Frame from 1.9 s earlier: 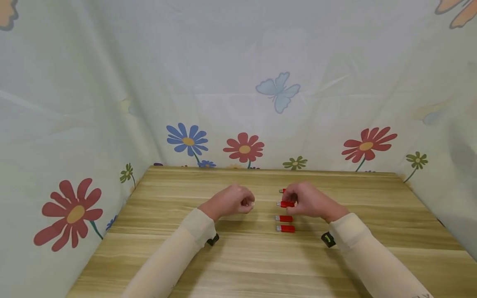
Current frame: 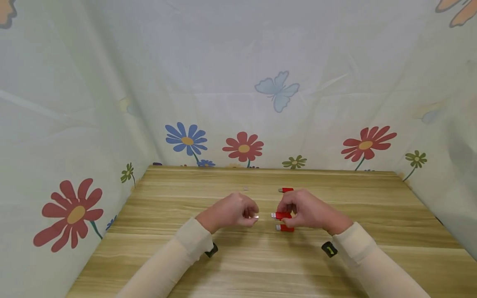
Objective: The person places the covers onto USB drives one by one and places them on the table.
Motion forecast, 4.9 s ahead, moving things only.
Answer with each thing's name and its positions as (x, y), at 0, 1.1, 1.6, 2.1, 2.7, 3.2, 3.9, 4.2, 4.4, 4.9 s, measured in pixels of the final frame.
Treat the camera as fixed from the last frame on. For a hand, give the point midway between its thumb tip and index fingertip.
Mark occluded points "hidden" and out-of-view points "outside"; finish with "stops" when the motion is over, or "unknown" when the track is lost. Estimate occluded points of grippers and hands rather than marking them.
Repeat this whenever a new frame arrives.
clear USB cap: (256, 216) (265, 218) (268, 217) (268, 218) (269, 219) (270, 219) (269, 217) (269, 217) (270, 217) (270, 207)
left hand: (260, 217) (269, 219) (269, 219) (271, 220) (272, 220) (273, 219) (272, 219) (272, 219) (273, 218) (273, 210)

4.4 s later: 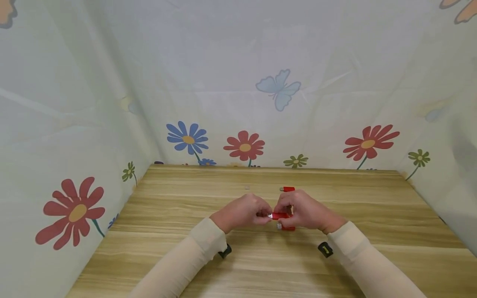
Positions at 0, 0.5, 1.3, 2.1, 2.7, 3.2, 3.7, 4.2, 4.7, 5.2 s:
red USB drive: (279, 216) (280, 207) stops
clear USB cap: (271, 216) (271, 206) (275, 205) stops
left hand: (274, 217) (274, 210) (277, 204) (279, 206) (278, 206) (276, 204) (260, 186) (247, 183) stops
right hand: (279, 217) (279, 208) (282, 205) (285, 206) (286, 206) (286, 204) (289, 190) (288, 188) (288, 189) (290, 191)

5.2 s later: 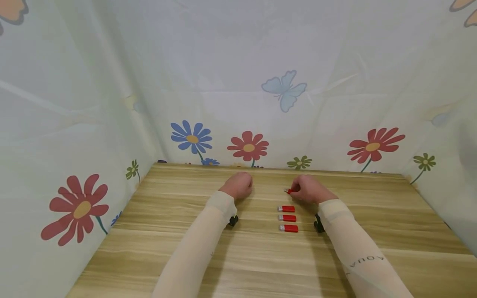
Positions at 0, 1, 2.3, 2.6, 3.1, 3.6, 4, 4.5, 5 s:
red USB drive: (291, 190) (298, 194) (285, 201) (284, 203) (281, 206) (281, 210) stops
clear USB cap: hidden (251, 191) (259, 198) (261, 202) (261, 206) (261, 209) (263, 209) stops
left hand: (250, 187) (248, 190) (263, 198) (265, 203) (264, 207) (265, 209) (267, 209) stops
right hand: (293, 193) (300, 196) (287, 203) (284, 205) (281, 209) (279, 212) stops

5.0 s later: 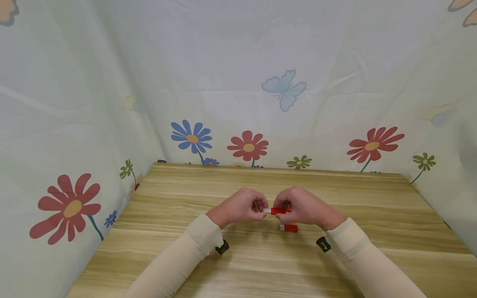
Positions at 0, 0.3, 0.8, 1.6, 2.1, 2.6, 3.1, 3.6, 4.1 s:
red USB drive: (279, 211) (277, 211) (276, 211) (276, 210) (277, 201) (282, 194) (284, 194) (286, 198) (286, 199)
clear USB cap: (266, 210) (267, 211) (267, 211) (266, 210) (268, 201) (274, 194) (277, 194) (279, 198) (279, 199)
left hand: (269, 211) (269, 212) (270, 211) (270, 211) (272, 203) (277, 196) (279, 194) (280, 197) (282, 198)
right hand: (277, 213) (277, 213) (275, 213) (274, 212) (276, 205) (282, 196) (285, 195) (287, 198) (287, 199)

